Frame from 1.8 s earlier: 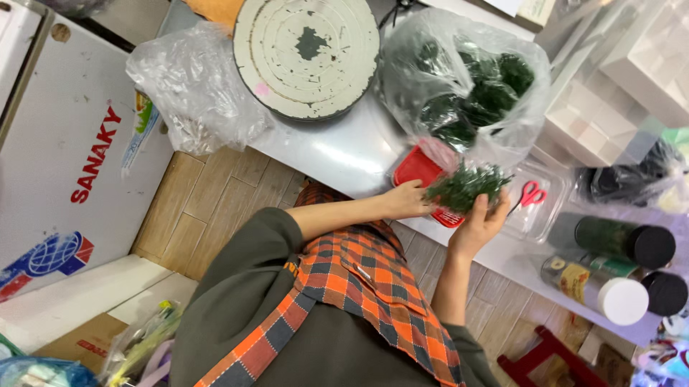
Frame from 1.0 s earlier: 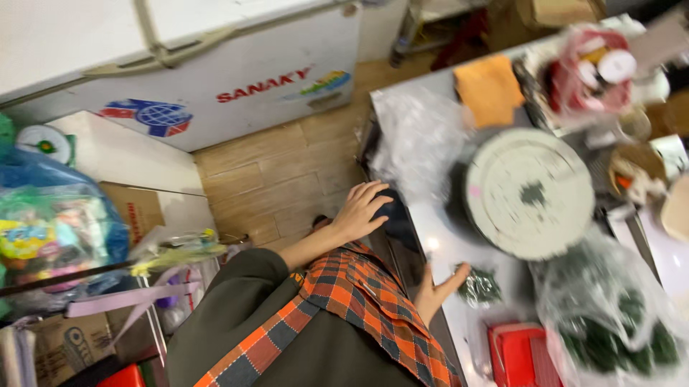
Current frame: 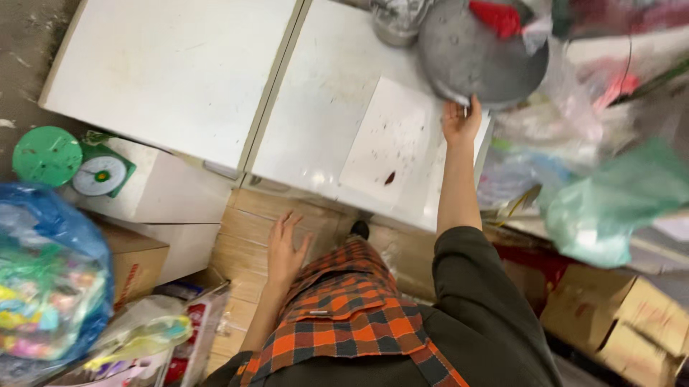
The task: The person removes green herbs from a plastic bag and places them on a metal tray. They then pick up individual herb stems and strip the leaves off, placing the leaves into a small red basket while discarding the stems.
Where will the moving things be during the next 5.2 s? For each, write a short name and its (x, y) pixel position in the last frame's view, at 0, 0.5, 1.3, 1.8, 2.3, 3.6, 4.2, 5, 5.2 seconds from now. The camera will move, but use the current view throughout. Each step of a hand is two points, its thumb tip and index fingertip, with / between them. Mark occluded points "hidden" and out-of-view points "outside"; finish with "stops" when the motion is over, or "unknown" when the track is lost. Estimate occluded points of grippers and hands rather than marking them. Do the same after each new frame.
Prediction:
round metal tray: (482, 45) (501, 123) (542, 314) outside outside outside outside outside outside
red piping bag: (497, 17) (497, 17) (322, 62) (278, 120) stops
left hand: (309, 236)/(297, 217) (366, 221)/(373, 203) (353, 111)/(354, 94) (369, 175)/(368, 150) (506, 379)/(533, 379) outside outside outside outside
right hand: (477, 90)/(469, 90) (483, 181)/(486, 168) (482, 376)/(497, 353) outside outside outside outside outside outside

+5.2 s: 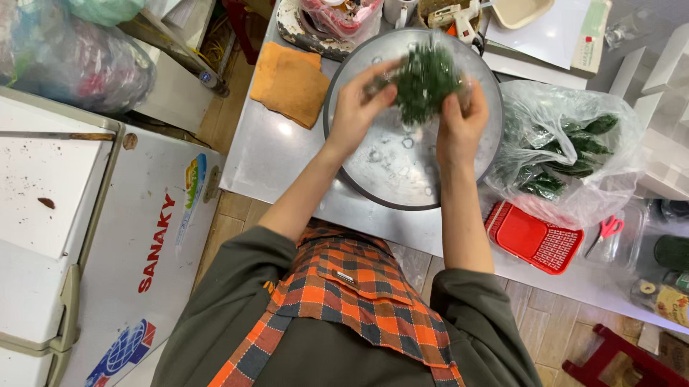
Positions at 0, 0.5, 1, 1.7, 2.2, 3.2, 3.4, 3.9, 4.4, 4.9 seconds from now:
round metal tray: (412, 119) (412, 119) (411, 116) (399, 140) stops
bunch of green herbs: (425, 81) (413, 133) (413, 136) (411, 148) (433, 154) (426, 148) (416, 160) (406, 161) (379, 130) (386, 123)
small clear plastic wrapper: (425, 81) (418, 127) (409, 140) (412, 161) (428, 173) (416, 164) (416, 171) (418, 169) (530, 189) (494, 208)
left hand: (393, 90)/(397, 65) (376, 172)/(397, 157) (337, 161)/(344, 162) (400, 197)/(398, 167) (372, 146)/(367, 140) (332, 122)/(329, 119) (380, 151)/(384, 134) (402, 179)/(408, 141) (378, 140)/(372, 127) (403, 173)/(390, 102)
right hand: (447, 95)/(456, 71) (427, 157)/(460, 118) (426, 156)/(459, 119) (408, 181)/(437, 157) (418, 178)/(415, 180) (449, 158)/(463, 142) (438, 166)/(453, 146) (418, 162)/(436, 144) (561, 184)/(576, 180) (474, 211)/(490, 210)

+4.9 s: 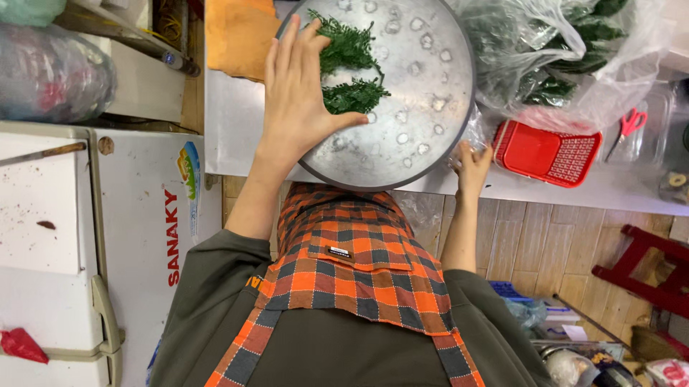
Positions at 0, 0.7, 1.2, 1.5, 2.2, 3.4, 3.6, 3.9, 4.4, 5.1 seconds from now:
bunch of green herbs: (347, 67) (316, 53) stops
bunch of green herbs: hidden (592, 36) (633, 14) (466, 82) (402, 130) (364, 148) (399, 121) (372, 137) (346, 114) (345, 80)
small clear plastic wrapper: hidden hidden (639, 16) (473, 74) (407, 124) (345, 141) (409, 115) (366, 134) (368, 124) (480, 104)
left hand: (365, 119)/(324, 38) (369, 154)/(366, 124) (371, 149)/(365, 118) (395, 135)/(409, 63) (378, 138)/(391, 130) (278, 89)/(283, 89) (215, 52)/(214, 44) (338, 167)/(353, 112) (313, 110)/(307, 101) (320, 78)/(304, 66)
right hand: (465, 143)/(485, 138) (586, 27)/(594, 20) (682, 34)/(684, 35) (487, 116)/(517, 112) (392, 142)/(416, 92) (384, 161)/(407, 121) (418, 136)/(449, 104) (394, 150)/(417, 117) (401, 116)/(425, 87) (509, 99)/(532, 85)

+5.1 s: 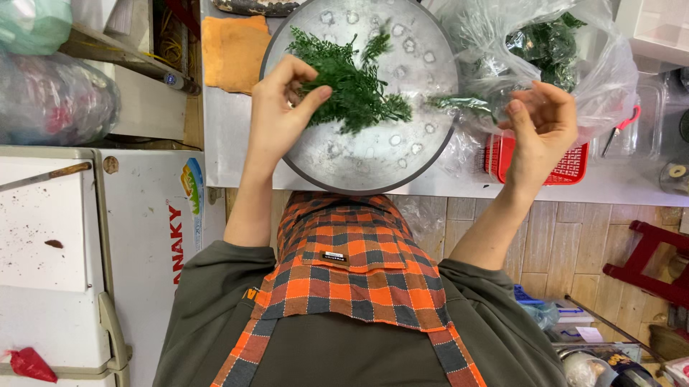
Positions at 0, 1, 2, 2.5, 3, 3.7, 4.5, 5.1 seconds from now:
round metal tray: (358, 91) (358, 91) (358, 91) (358, 91) (358, 91) (358, 91) (341, 87) (359, 94)
small red basket: (536, 160) (536, 160) (536, 160) (536, 160) (592, 175) (187, 152) (232, 148) (232, 148)
bunch of green herbs: (353, 91) (320, 74) stops
small clear plastic wrapper: (484, 108) (485, 115) (589, 112) hidden hidden hidden hidden hidden
green herb sprig: (458, 104) (461, 116) (391, 91) (389, 96) (389, 96) (389, 96) (389, 96) (410, 117)
left hand: (329, 90)/(314, 80) (413, 112)/(422, 98) (379, 120)/(384, 93) (358, 182)/(364, 178) (321, 178)/(325, 175) (171, 171)/(142, 143) (235, 130)/(194, 94) (388, 127)/(388, 107)
right hand: (513, 101)/(535, 86) (529, 111)/(553, 105) (616, 115)/(623, 121) (577, 121)/(585, 125) (607, 201)/(650, 188) (233, 167)/(234, 106) (387, 118)/(396, 103) (416, 132)/(424, 128)

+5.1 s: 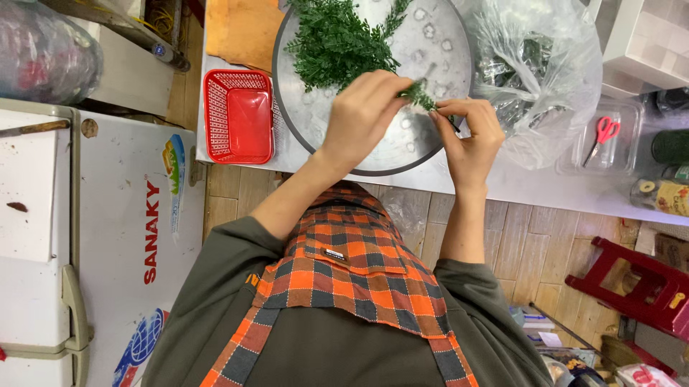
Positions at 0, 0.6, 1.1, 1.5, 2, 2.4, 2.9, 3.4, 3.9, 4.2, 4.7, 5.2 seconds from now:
green herb sprig: (422, 99) (362, 128) (286, 136) (311, 139) (275, 118) (268, 135) (305, 155) (293, 118) (275, 122) (275, 150) (264, 142) (340, 150)
left hand: (406, 102)/(410, 80) (326, 141)/(324, 101) (217, 130)/(212, 126) (200, 123)/(190, 119) (203, 116)/(220, 103) (197, 132)/(209, 127) (166, 128)/(184, 141) (223, 114)/(231, 114) (202, 123)/(210, 122) (204, 153)/(212, 168) (183, 130)/(209, 147) (153, 138)/(158, 161)
right hand: (431, 111)/(441, 107) (348, 138)/(348, 138) (281, 152)/(294, 174) (285, 160)/(276, 185) (253, 120)/(235, 153) (265, 132)/(273, 169) (278, 154)/(274, 189) (261, 115)/(261, 115) (241, 134)/(249, 139) (263, 153)/(280, 175) (219, 156)/(249, 166) (316, 146)/(316, 175)

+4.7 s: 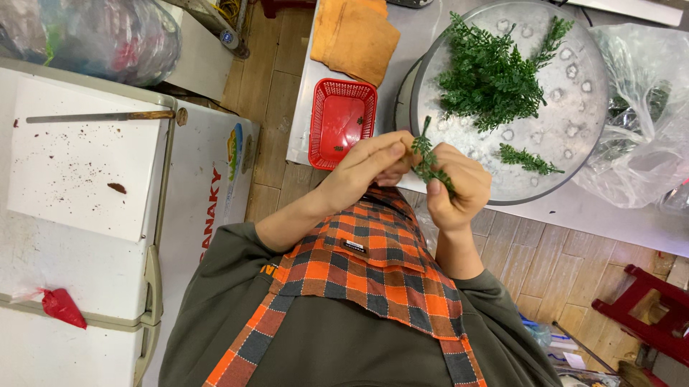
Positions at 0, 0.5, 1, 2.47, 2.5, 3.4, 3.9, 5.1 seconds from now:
green herb sprig: (427, 159) (495, 176) (410, 153) (408, 145) (408, 146) (447, 174) (422, 163) (407, 138)
left hand: (401, 148)/(417, 166) (391, 156)/(391, 178) (429, 168)/(445, 140) (399, 144)/(388, 141) (399, 146)/(387, 143) (371, 135)/(391, 146) (415, 175)/(409, 165) (375, 124)/(377, 109)
right hand: (431, 177)/(439, 186) (518, 179)/(497, 203) (444, 146)/(453, 187) (406, 151)/(411, 149) (404, 153)/(408, 151) (463, 172)/(441, 183) (436, 163)/(433, 183) (417, 131)/(411, 146)

